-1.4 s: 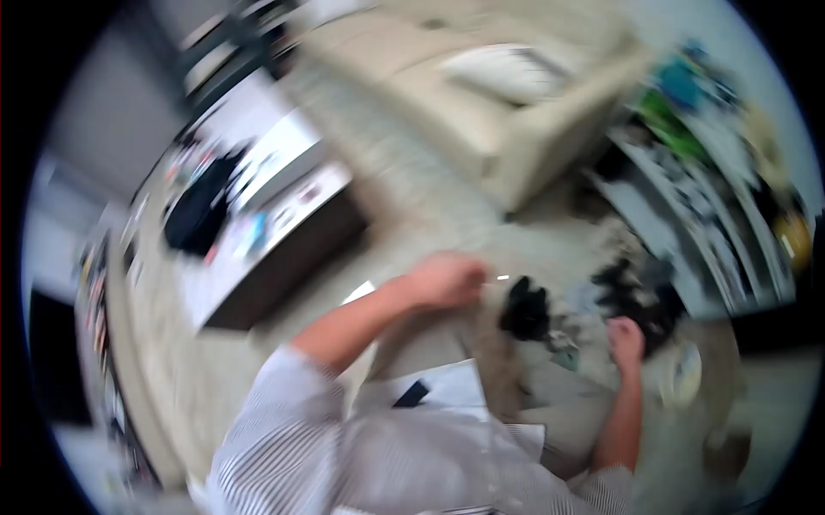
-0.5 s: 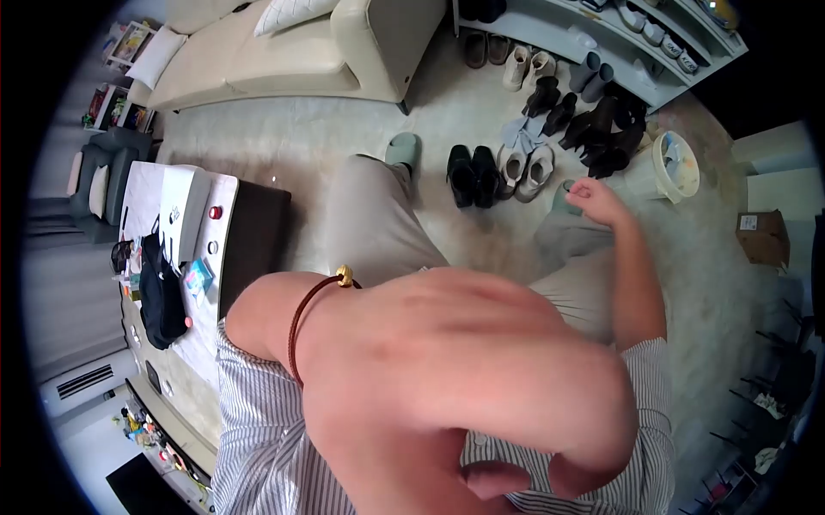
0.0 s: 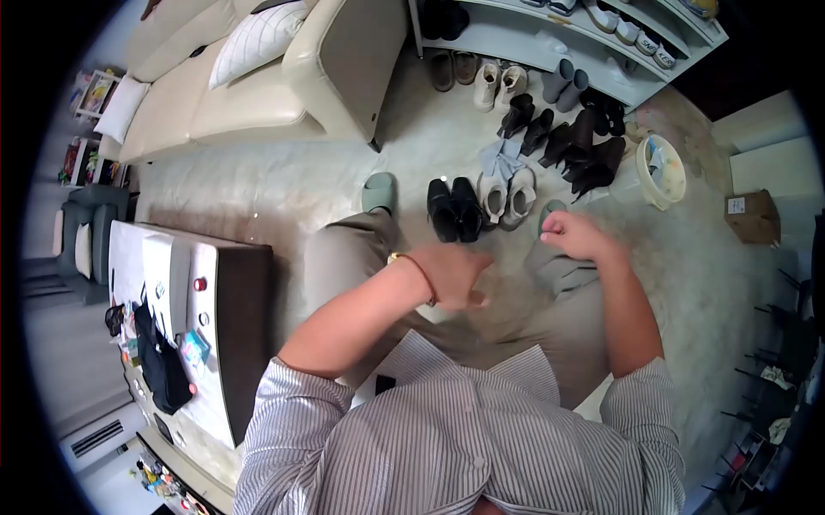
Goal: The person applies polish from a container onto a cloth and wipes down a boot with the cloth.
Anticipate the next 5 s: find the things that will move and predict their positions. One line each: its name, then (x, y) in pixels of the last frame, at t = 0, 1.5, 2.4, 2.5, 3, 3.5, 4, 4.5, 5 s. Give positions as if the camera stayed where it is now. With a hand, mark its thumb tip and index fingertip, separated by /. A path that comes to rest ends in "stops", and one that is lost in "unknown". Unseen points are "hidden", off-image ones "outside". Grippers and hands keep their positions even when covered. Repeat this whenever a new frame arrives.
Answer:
light blue cloth: (503, 156) (474, 120) (538, 290) (523, 289) (498, 247) (515, 254) (519, 243) (506, 250) (532, 242)
left hand: (469, 297)/(473, 257) (480, 222)/(478, 188) (493, 217)/(510, 223) (478, 210)/(500, 215) (460, 198)/(438, 212) (468, 198)/(479, 212) (463, 179)/(488, 182) (466, 175)/(488, 176) (482, 185)/(493, 172)
right hand: (544, 238)/(550, 231) (492, 131)/(495, 123) (622, 281)/(609, 215) (635, 274)/(615, 212) (563, 244)/(550, 226) (591, 236)/(550, 247) (590, 234)/(563, 212) (543, 232)/(507, 232) (520, 249)/(513, 215)

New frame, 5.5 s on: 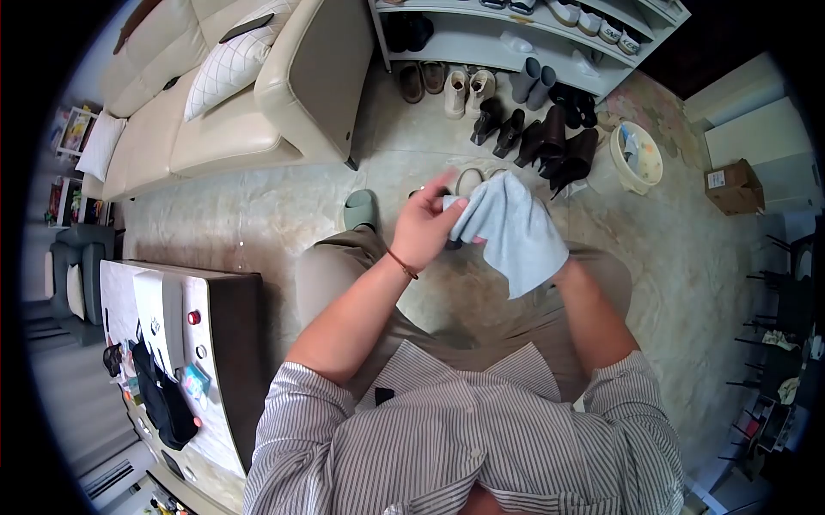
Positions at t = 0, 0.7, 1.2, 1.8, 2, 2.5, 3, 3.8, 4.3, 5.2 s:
light blue cloth: (511, 229) (512, 227) (523, 289) (510, 217) (500, 217) (499, 221) (506, 237) (489, 213) (468, 219) (539, 184)
small red polish jar: (195, 318) (195, 318) (195, 318) (195, 318) (195, 318) (195, 318) (195, 318) (195, 318) (195, 317) (424, 165)
left hand: (465, 204)/(453, 181) (464, 212)/(466, 198) (500, 235)/(537, 234) (487, 219)/(499, 218) (477, 206)/(484, 191) (462, 207)/(459, 183) (470, 214)/(466, 205) (230, 297)/(225, 301) (197, 319)/(183, 332) (430, 181)/(418, 148)
right hand: (492, 234)/(497, 191) (495, 232)/(492, 193) (526, 272)/(500, 260) (509, 234)/(501, 194) (500, 235)/(491, 190) (498, 240)/(486, 190) (543, 281)/(495, 236) (477, 228)/(475, 202) (459, 240)/(462, 231) (513, 209)/(512, 162)

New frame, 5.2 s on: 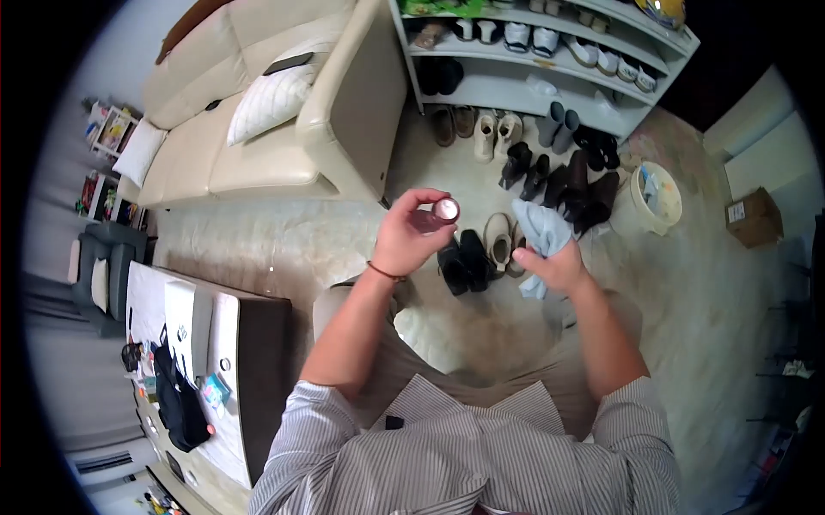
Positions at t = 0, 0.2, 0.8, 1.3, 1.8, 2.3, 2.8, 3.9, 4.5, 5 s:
light blue cloth: (543, 232) (540, 243) (530, 242) (522, 248) (527, 245) (531, 241) (558, 228) hidden (559, 190) (568, 202)
small red polish jar: (442, 212) (482, 227) (495, 230) (490, 235) (489, 232) (488, 226) (357, 193) (225, 329) stops
round black lid with white inside: (224, 364) (224, 364) (224, 364) (224, 364) (224, 364) (224, 364) (224, 364) hidden (228, 365) (207, 362)
left hand: (446, 228)/(437, 198) (484, 239)/(485, 212) (494, 242)/(508, 217) (488, 247)/(500, 222) (486, 244)/(498, 221) (487, 239)/(495, 215) (367, 211)/(349, 182) (258, 342)/(243, 345) (229, 361)/(212, 375) (211, 375)/(179, 373)
right hand: (518, 255)/(519, 211) (524, 271)/(519, 229) (528, 262)/(522, 241) (518, 265)/(506, 239) (522, 260)/(517, 251) (530, 252)/(533, 251) (581, 237)/(543, 213) (539, 177)/(552, 175) (539, 195)/(552, 171) (541, 208)/(560, 184)

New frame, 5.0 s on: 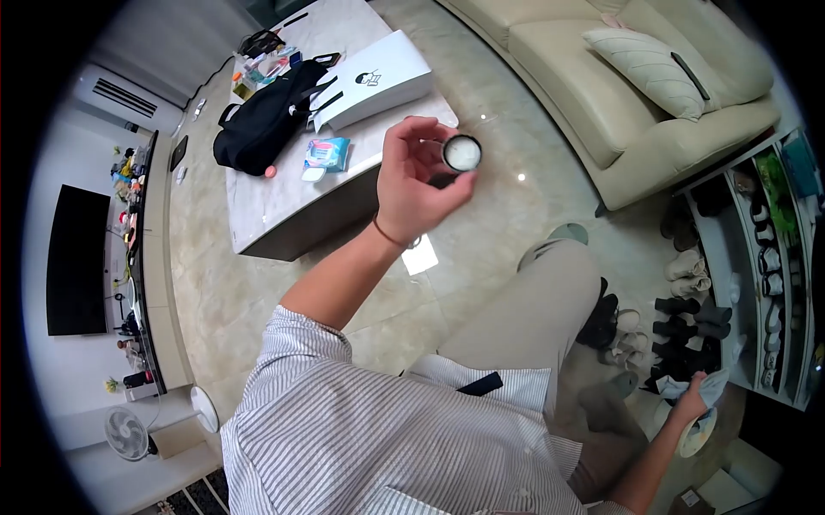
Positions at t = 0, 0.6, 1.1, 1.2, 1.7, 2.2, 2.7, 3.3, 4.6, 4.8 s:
light blue cloth: (710, 386) (709, 383) (706, 321) (702, 315) (711, 319) (747, 388) (723, 421) (721, 390) (713, 386) (710, 388)
round black lid with white inside: (462, 153) (372, 148) (377, 142) stops
dark brown heeled ankle boot: (675, 306) (675, 306) (675, 306) (675, 306) (679, 315) (696, 347) (694, 337) (705, 323) stops
left hand: (471, 175)/(432, 120) (382, 147)/(354, 137) (414, 178)/(399, 169) (437, 194)/(429, 184) (613, 217)/(615, 207) (681, 379)/(708, 333) (696, 368)/(699, 362) (715, 362)/(719, 344) (713, 376)/(717, 344) (712, 373)/(715, 342)
right hand: (703, 372)/(716, 372) (700, 374)/(714, 373) (696, 317)/(706, 319) (692, 310)/(692, 319) (702, 318)/(701, 324) (733, 382)/(751, 372) (715, 413)/(732, 404) (712, 388)/(727, 376) (711, 381)/(712, 372) (712, 388)/(719, 371)

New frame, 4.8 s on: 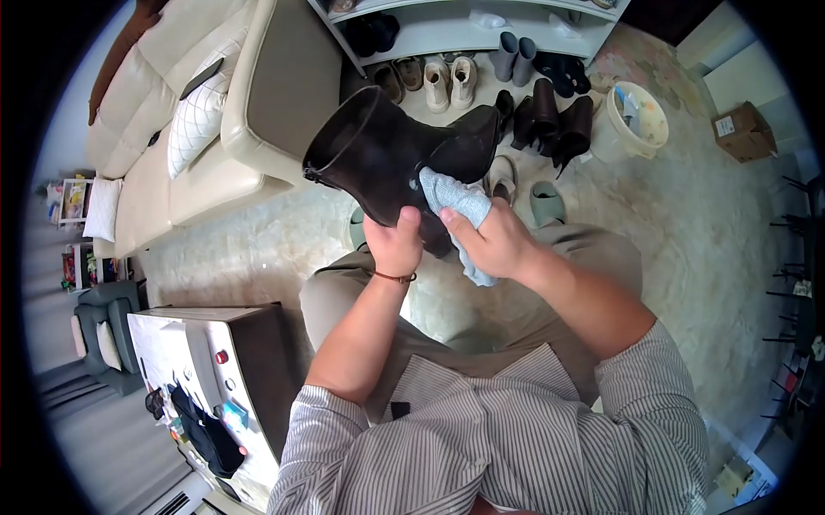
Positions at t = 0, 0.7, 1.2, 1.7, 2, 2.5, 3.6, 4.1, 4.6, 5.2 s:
light blue cloth: (456, 202) (476, 176) (471, 183) (483, 180) (497, 161) (480, 186) (475, 199) (466, 252) (474, 212) (548, 176)
dark brown heeled ankle boot: (397, 161) (392, 167) (396, 171) (403, 177) (405, 173) (411, 183) (449, 241) (455, 275) (455, 258) (392, 163)
left hand: (417, 211)/(398, 172) (403, 211)/(386, 175) (406, 213)/(391, 178) (408, 220)/(391, 183) (411, 221)/(396, 183) (418, 224)/(397, 185) (397, 196)/(428, 226) (407, 206)/(431, 247) (408, 203)/(434, 242) (315, 202)/(376, 186)
right hand: (452, 205)/(439, 176) (468, 184)/(458, 160) (466, 193)/(458, 171) (480, 188)/(472, 169) (489, 172)/(485, 159) (477, 194)/(468, 175) (489, 218)/(485, 208) (472, 259)/(481, 239) (464, 233)/(471, 223) (544, 138)/(532, 138)

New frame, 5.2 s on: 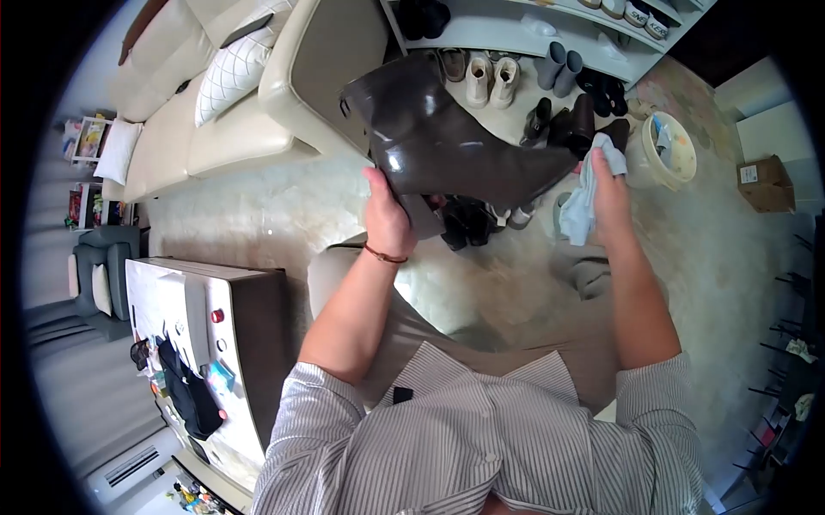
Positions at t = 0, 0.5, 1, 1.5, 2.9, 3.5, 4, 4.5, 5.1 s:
light blue cloth: (589, 188) (525, 246) (564, 224) (559, 233) (477, 231) (478, 220) (494, 205) (467, 255) (514, 166)
dark brown heeled ankle boot: (445, 144) (481, 162) (514, 168) (498, 199) (479, 179) (449, 183) (477, 184) (475, 185) (483, 205)
left hand: (358, 168)/(423, 164) (422, 212)/(459, 174) (347, 172)/(395, 161) (352, 187)/(462, 206) (370, 220)/(473, 193) (353, 213)/(460, 168) (382, 232)/(483, 198) (367, 227)/(476, 197) (395, 245)/(481, 225)
right hand: (593, 151)/(580, 148) (556, 202)/(528, 183) (567, 183)/(552, 144) (546, 205)/(522, 153) (478, 242)/(466, 207) (486, 248)/(467, 201) (495, 247)/(471, 209) (480, 272)/(459, 236) (519, 192)/(505, 166)

